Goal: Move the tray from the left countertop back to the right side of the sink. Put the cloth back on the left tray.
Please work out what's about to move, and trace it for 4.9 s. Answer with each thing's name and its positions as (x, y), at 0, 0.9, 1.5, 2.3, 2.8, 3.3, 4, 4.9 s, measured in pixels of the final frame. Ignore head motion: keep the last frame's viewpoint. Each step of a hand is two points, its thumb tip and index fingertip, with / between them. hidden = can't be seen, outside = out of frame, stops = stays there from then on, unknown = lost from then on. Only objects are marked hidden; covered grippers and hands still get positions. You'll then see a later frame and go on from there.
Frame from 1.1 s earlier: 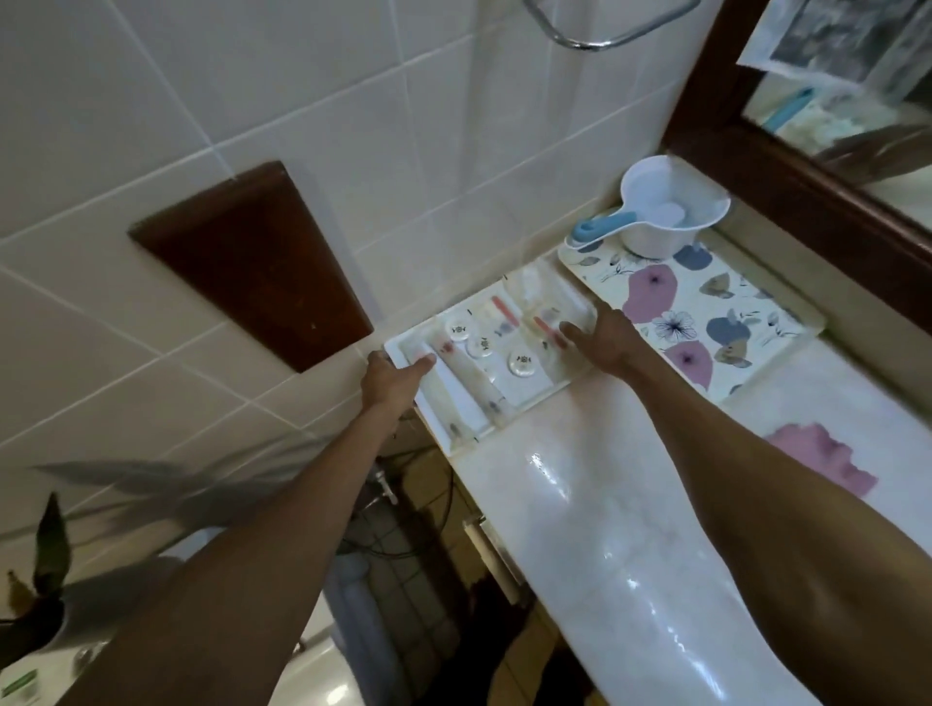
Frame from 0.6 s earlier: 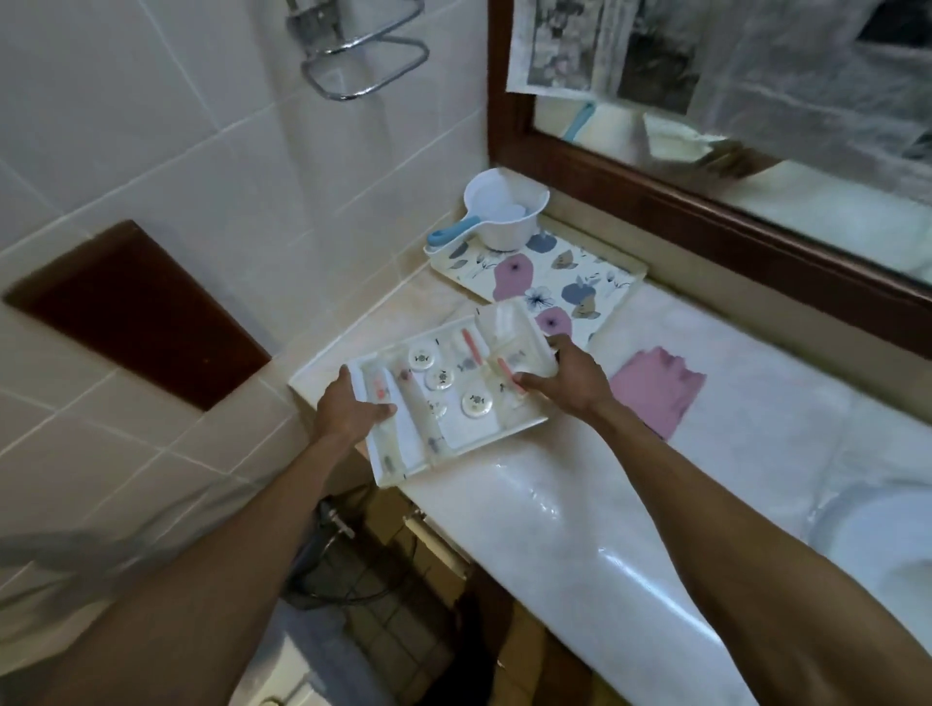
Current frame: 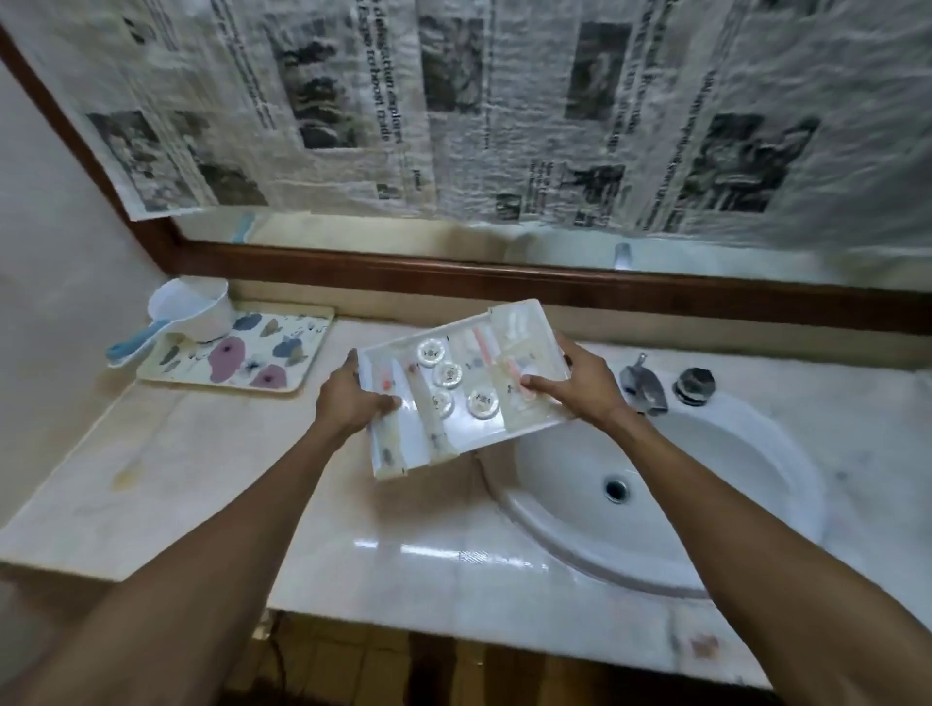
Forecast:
white toiletries tray: (463, 386) (843, 384) (880, 388) (887, 386) (895, 384) outside hidden hidden
left hand: (400, 405)/(373, 375) (752, 370)/(730, 340) (816, 376)/(766, 365) (808, 398)/(779, 378) (826, 396)/(787, 376) (806, 342)/(788, 326) (413, 361)/(409, 358) (374, 388)/(339, 381)
right hand: (520, 380)/(537, 339) (909, 411)/outside (928, 406)/outside (919, 439)/outside (926, 439)/outside (871, 365)/(874, 327) (463, 362)/(467, 344) (407, 381)/(421, 363)

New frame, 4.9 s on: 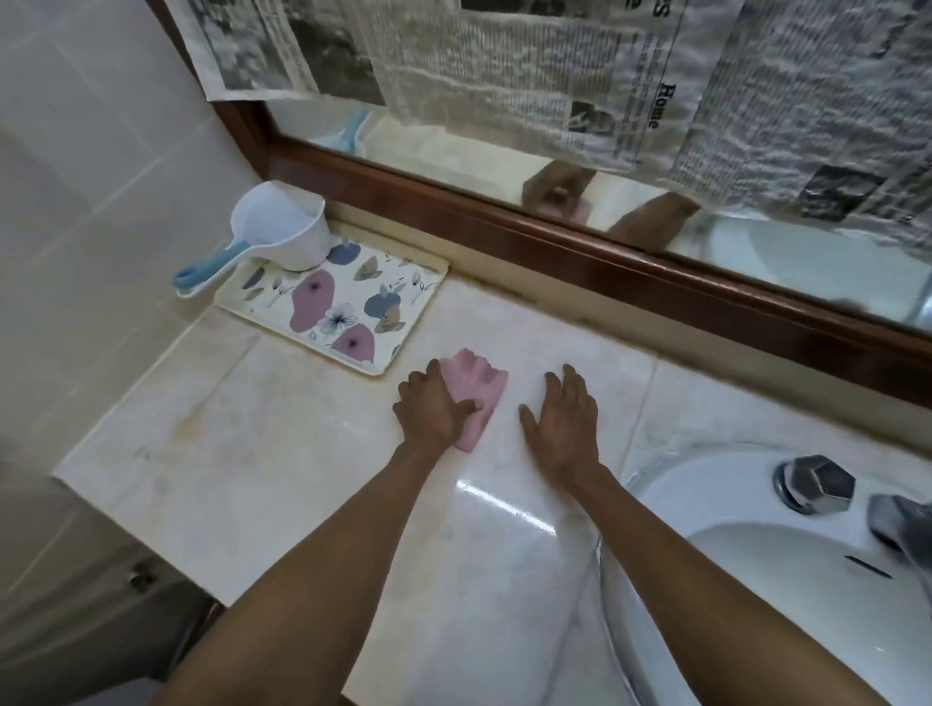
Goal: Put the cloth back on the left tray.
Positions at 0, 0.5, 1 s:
pink cloth: (473, 389) (467, 376) (401, 323)
left hand: (482, 402)/(438, 374) (454, 375)/(430, 326) (385, 317)/(363, 266)
right hand: (527, 406)/(552, 379) (512, 383)/(540, 365) (455, 366)/(490, 344)

